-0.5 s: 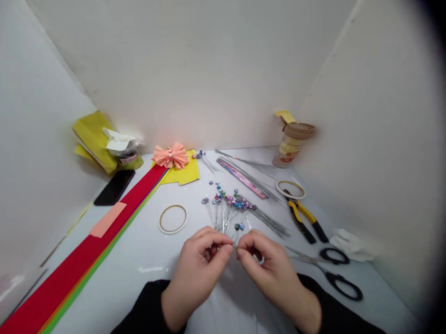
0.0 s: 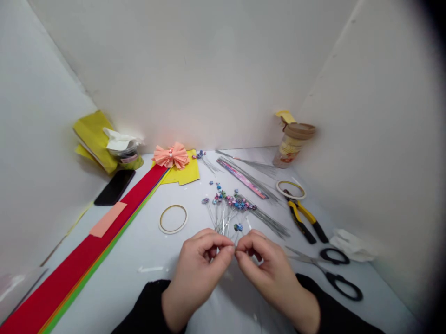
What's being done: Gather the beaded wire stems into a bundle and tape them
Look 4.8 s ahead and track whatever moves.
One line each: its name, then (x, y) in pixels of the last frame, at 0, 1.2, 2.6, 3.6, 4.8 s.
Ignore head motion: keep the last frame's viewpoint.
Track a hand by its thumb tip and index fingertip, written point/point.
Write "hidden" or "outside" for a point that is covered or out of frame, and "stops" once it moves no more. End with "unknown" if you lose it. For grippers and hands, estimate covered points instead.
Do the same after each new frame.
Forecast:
small blue bead: (210, 183) (210, 183) (224, 234) (224, 239) (228, 243)
left hand: (230, 248)/(235, 250) (194, 216)/(188, 201) (229, 237)/(225, 230) (226, 239)/(228, 238) (232, 246)/(231, 240)
right hand: (240, 250)/(240, 260) (244, 245)/(243, 255) (246, 243)/(242, 247) (243, 246)/(238, 253) (242, 249)/(236, 252)

